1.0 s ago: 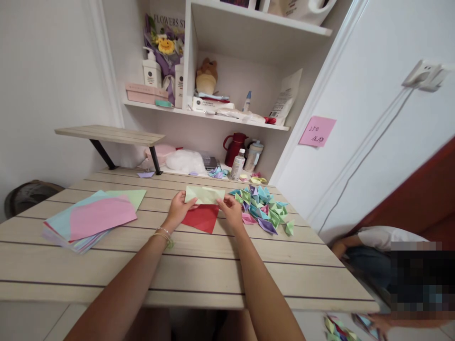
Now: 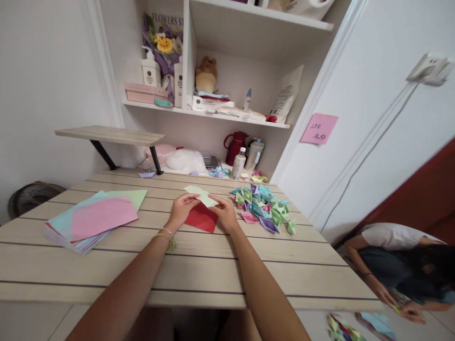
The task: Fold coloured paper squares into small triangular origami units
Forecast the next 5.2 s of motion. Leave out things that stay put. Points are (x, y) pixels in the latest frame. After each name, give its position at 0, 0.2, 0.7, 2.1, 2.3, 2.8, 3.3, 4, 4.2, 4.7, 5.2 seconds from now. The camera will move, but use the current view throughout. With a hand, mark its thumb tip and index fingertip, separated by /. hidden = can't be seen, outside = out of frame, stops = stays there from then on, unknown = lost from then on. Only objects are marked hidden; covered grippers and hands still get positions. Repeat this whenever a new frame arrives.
light green origami paper: (203, 196) (203, 197) (201, 190) (206, 194) (206, 194) (207, 198) (208, 199) (211, 213) (210, 214) (209, 203) (209, 204)
left hand: (200, 202)/(199, 197) (200, 201)/(199, 197) (201, 203)/(199, 201) (202, 203)/(200, 196) (200, 200)/(198, 194) (200, 199)/(201, 203) (201, 199)/(201, 205) (206, 204)/(206, 209) (205, 204)/(205, 207) (205, 207)/(204, 200) (203, 204)/(202, 199)
right hand: (209, 209)/(209, 197) (211, 208)/(211, 197) (216, 202)/(215, 201) (215, 203)/(216, 197) (212, 204)/(212, 205) (213, 204)/(213, 207) (214, 202)/(214, 201) (216, 209)/(212, 207) (215, 211)/(211, 206) (217, 205)/(216, 202) (218, 202)/(217, 200)

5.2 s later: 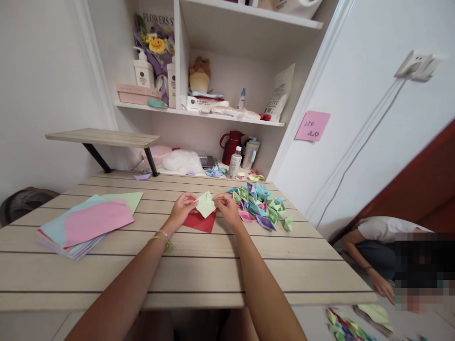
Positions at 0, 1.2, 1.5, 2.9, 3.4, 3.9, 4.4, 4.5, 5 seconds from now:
right hand: (214, 202)/(214, 200) (210, 205)/(207, 202) (212, 206)/(208, 199) (207, 210)/(208, 204) (207, 211)/(208, 204) (208, 208)/(213, 193) (212, 203)/(216, 198) (212, 204)/(217, 197) (211, 204)/(217, 187)

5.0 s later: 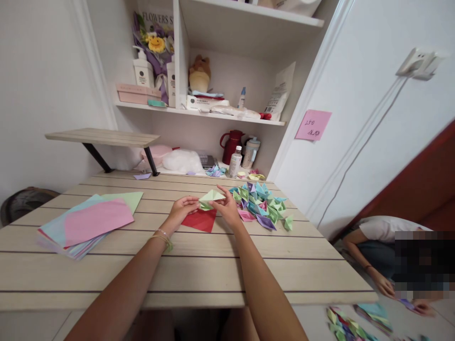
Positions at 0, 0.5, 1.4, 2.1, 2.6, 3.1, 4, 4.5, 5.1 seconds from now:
light green origami paper: (210, 199) (208, 204) (211, 199) (205, 198) (204, 197) (207, 205) (198, 199) (198, 196) (200, 196)
left hand: (200, 206)/(198, 200) (201, 212)/(199, 206) (198, 202)/(200, 194) (198, 200)/(199, 197) (196, 200)/(192, 190) (196, 202)/(192, 201) (196, 200)/(188, 188) (195, 199)/(183, 186) (200, 202)/(201, 202)
right hand: (211, 204)/(218, 186) (207, 211)/(211, 190) (213, 201)/(214, 196) (219, 196)/(217, 195) (221, 196)/(219, 196) (224, 194)/(219, 193) (216, 207)/(209, 205) (211, 201)/(213, 200) (209, 204)/(211, 206)

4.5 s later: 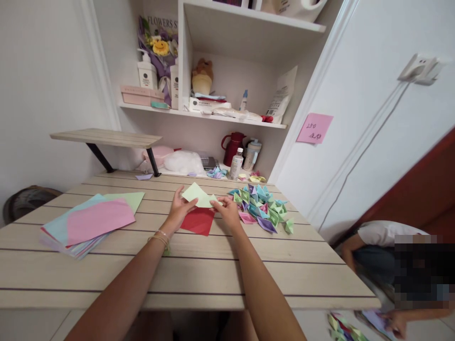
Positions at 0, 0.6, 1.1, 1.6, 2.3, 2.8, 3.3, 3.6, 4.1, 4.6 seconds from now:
light green origami paper: (199, 197) (201, 197) (205, 199) (204, 200) (206, 201) (201, 196) (206, 204) stops
left hand: (197, 201)/(184, 187) (201, 204)/(202, 203) (202, 207)/(200, 192) (202, 205)/(203, 198) (201, 205)/(199, 202) (197, 201)/(194, 199) (200, 204)/(200, 203) stops
right hand: (212, 203)/(214, 201) (210, 206)/(212, 207) (210, 211)/(211, 192) (212, 204)/(211, 203) (213, 205)/(213, 197) (210, 214)/(206, 201) (211, 205)/(207, 207) (210, 206)/(210, 208) (212, 206)/(210, 206) (212, 208)/(215, 194)

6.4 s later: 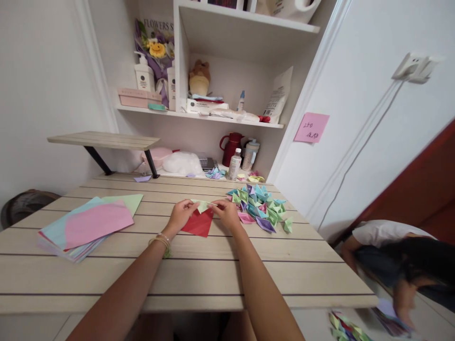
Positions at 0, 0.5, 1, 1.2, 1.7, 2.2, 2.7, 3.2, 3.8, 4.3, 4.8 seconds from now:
left hand: (200, 206)/(197, 209) (200, 205)/(199, 205) (202, 208)/(203, 206) (203, 210)/(205, 207) (203, 210)/(207, 205) (202, 211)/(204, 204) (199, 204)/(199, 203) (199, 204)/(199, 203) (199, 204)/(196, 202) (201, 205)/(199, 203) (201, 208)/(202, 198)

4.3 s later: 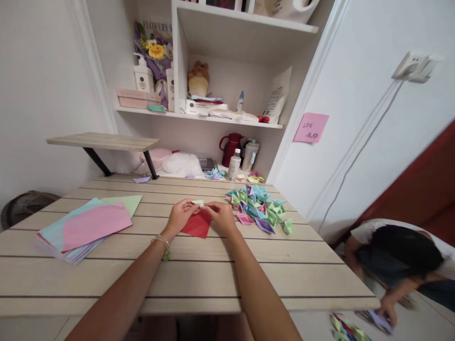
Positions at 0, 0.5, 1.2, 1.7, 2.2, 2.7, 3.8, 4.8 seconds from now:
light green origami paper: (198, 204) (203, 206) (205, 205) (203, 206) (201, 214) (200, 212) (199, 206) (196, 203)
left hand: (199, 207)/(197, 204) (200, 209)/(201, 199) (200, 210)/(200, 208) (201, 209)/(199, 206) (200, 210)/(201, 213) (199, 207)/(199, 209) (201, 207)/(199, 208) (191, 200)/(194, 197)

